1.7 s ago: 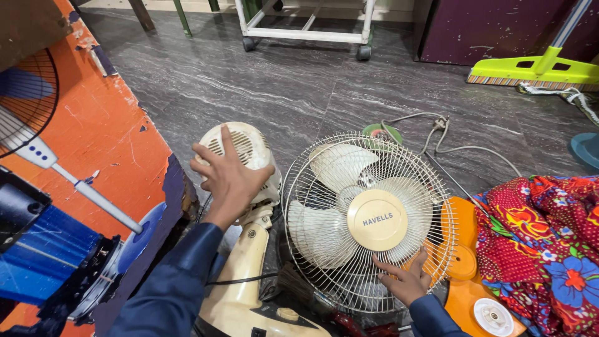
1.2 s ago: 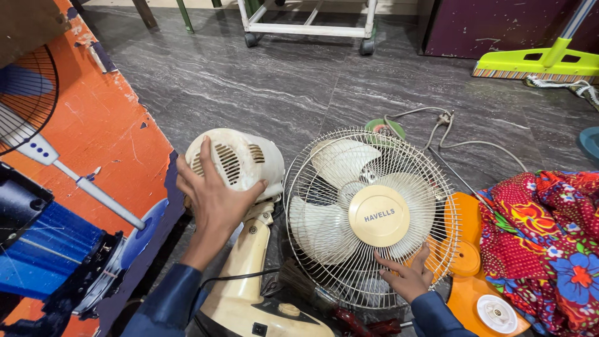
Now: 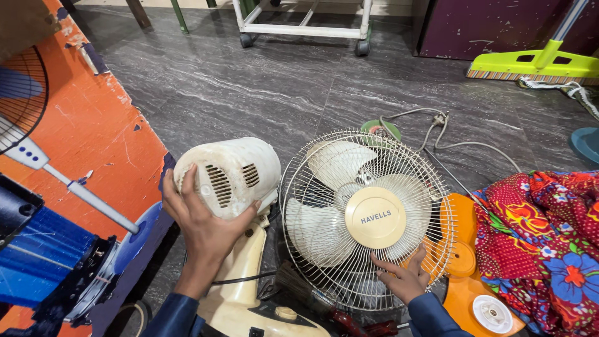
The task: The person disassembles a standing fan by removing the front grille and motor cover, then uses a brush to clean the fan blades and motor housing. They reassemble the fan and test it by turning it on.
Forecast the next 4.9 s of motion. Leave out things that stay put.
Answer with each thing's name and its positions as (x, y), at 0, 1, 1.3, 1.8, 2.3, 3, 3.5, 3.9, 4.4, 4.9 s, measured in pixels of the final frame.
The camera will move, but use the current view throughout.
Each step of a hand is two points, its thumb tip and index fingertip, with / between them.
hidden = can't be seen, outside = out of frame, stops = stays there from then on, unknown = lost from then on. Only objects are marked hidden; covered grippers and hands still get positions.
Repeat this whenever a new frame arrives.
white vented plastic motor cover: (227, 175) (228, 167) (213, 153) (178, 168) (153, 224) (187, 252) (198, 243) (189, 246) stops
left hand: (252, 208)/(191, 166) (256, 197)/(200, 153) (241, 178)/(180, 138) (182, 184)/(109, 169) (129, 250)/(95, 263) (167, 262)/(153, 286) (190, 257)/(162, 257) (240, 228)/(221, 210) (274, 199)/(257, 149) (275, 196)/(270, 143)
right hand: (377, 273)/(373, 258) (380, 268)/(376, 253) (381, 264)/(377, 248) (381, 265)/(377, 250) (383, 265)/(380, 249) (386, 266)/(383, 251) (394, 265)/(392, 249) (400, 264)/(396, 249) (403, 253)/(404, 242) (400, 257)/(399, 241)

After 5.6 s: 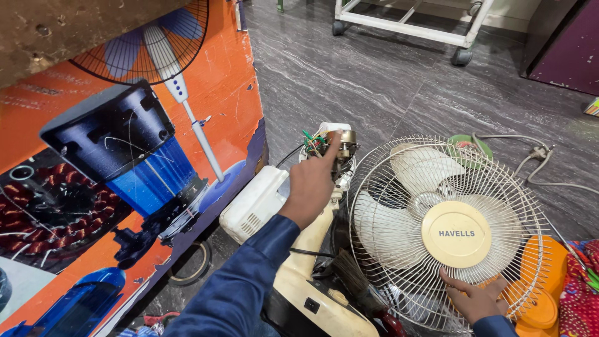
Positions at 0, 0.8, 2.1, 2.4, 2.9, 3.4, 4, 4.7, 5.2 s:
white cylindrical capacitor: (335, 127) (334, 133) (326, 126) (324, 127) (315, 123) (320, 126) (323, 128) (327, 128) (325, 123)
left hand: (323, 174)/(336, 128) (329, 133)/(319, 130) (309, 112)/(316, 126) (322, 138)/(315, 123) (307, 128)/(305, 125) (310, 126)/(310, 127) (313, 126)/(318, 125) (320, 131)/(321, 122) (319, 125)/(317, 121)
right hand: (442, 283)/(441, 268) (441, 298)/(438, 284) (434, 288)/(429, 273) (434, 289)/(431, 275) (433, 288)/(429, 273) (434, 288)/(429, 273) (437, 290)/(432, 276) (438, 301)/(433, 282) (474, 253)/(464, 246)

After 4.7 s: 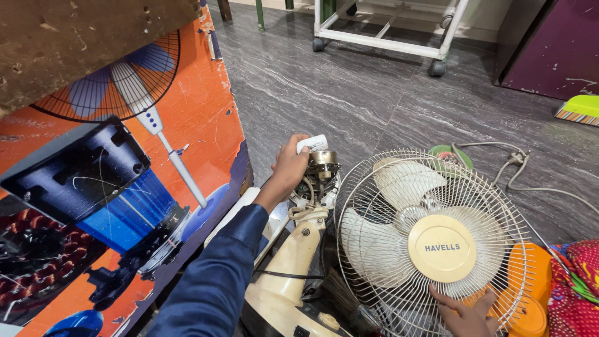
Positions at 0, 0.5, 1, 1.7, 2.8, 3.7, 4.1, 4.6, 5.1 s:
left hand: (305, 148)/(306, 138) (303, 141)/(301, 137) (307, 148)/(297, 133) (313, 150)/(295, 132) (293, 161)/(306, 148) (300, 226)/(300, 210) (311, 272)/(306, 237) (305, 279)/(298, 242) (298, 282)/(305, 258)
right hand: (433, 311)/(427, 292) (464, 260)/(454, 253) (461, 230)/(434, 221) (440, 243)/(418, 237) (423, 284)/(416, 277) (417, 287)/(413, 271) (415, 286)/(413, 271) (415, 287)/(412, 270) (414, 291)/(413, 273)

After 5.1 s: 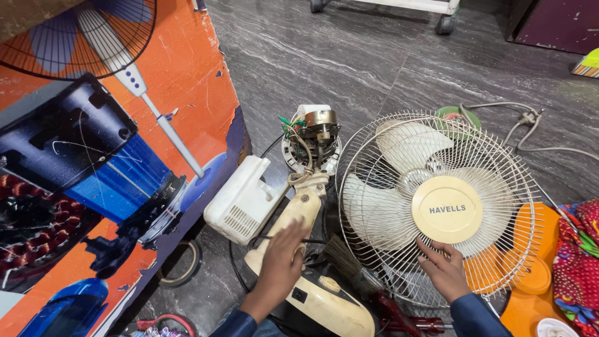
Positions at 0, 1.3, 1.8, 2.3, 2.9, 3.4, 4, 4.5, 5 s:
left hand: (302, 251)/(309, 228) (308, 286)/(316, 257) (312, 285)/(319, 246) (317, 291)/(326, 249) (316, 293)/(324, 254) (311, 291)/(322, 257) (311, 289)/(321, 248) (317, 293)/(324, 246) (318, 292)/(324, 245)
right hand: (417, 257)/(416, 239) (395, 260)/(409, 242) (313, 295)/(318, 263) (326, 309)/(321, 254) (319, 314)/(318, 258) (321, 312)/(317, 258) (320, 314)/(320, 260) (323, 309)/(322, 252) (321, 311)/(326, 250)

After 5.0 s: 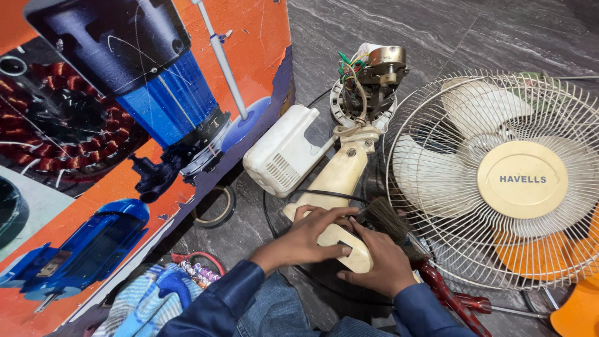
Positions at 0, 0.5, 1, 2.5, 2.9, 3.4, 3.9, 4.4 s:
left hand: (345, 257)/(356, 212) (338, 250)/(352, 214) (338, 250)/(350, 216) (345, 262)/(359, 218) (335, 252)/(352, 211) (337, 249)/(351, 216) (332, 222)/(348, 209) (339, 250)/(349, 212)
right hand: (342, 277)/(354, 220) (346, 255)/(355, 230) (348, 256)/(357, 231) (360, 247)/(358, 233) (345, 256)/(354, 233) (344, 255)/(354, 233) (343, 257)/(350, 240) (346, 259)/(353, 239)

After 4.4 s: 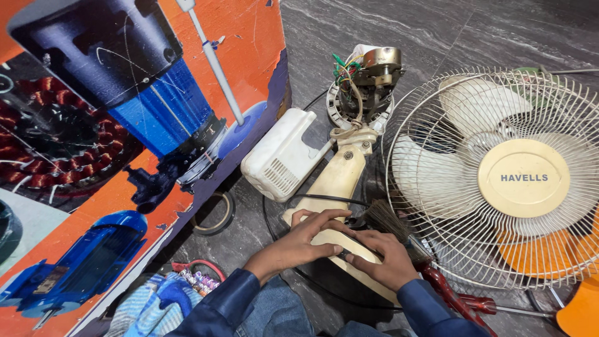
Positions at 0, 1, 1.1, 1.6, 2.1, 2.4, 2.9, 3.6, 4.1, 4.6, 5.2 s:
left hand: (340, 252)/(350, 214) (334, 227)/(341, 207) (333, 228)/(341, 208) (333, 226)/(338, 209) (330, 227)/(339, 210) (338, 253)/(343, 214) (336, 251)/(342, 220) (335, 237)/(341, 209) (334, 254)/(344, 214) (328, 247)/(334, 215) (335, 242)/(340, 212)
right hand: (349, 260)/(355, 240) (343, 255)/(352, 237) (344, 256)/(352, 240) (344, 260)/(352, 233) (346, 261)/(354, 242) (362, 239)/(354, 233) (363, 234)/(357, 233) (342, 256)/(350, 234) (345, 251)/(352, 234) (338, 257)/(350, 235) (345, 254)/(349, 237)

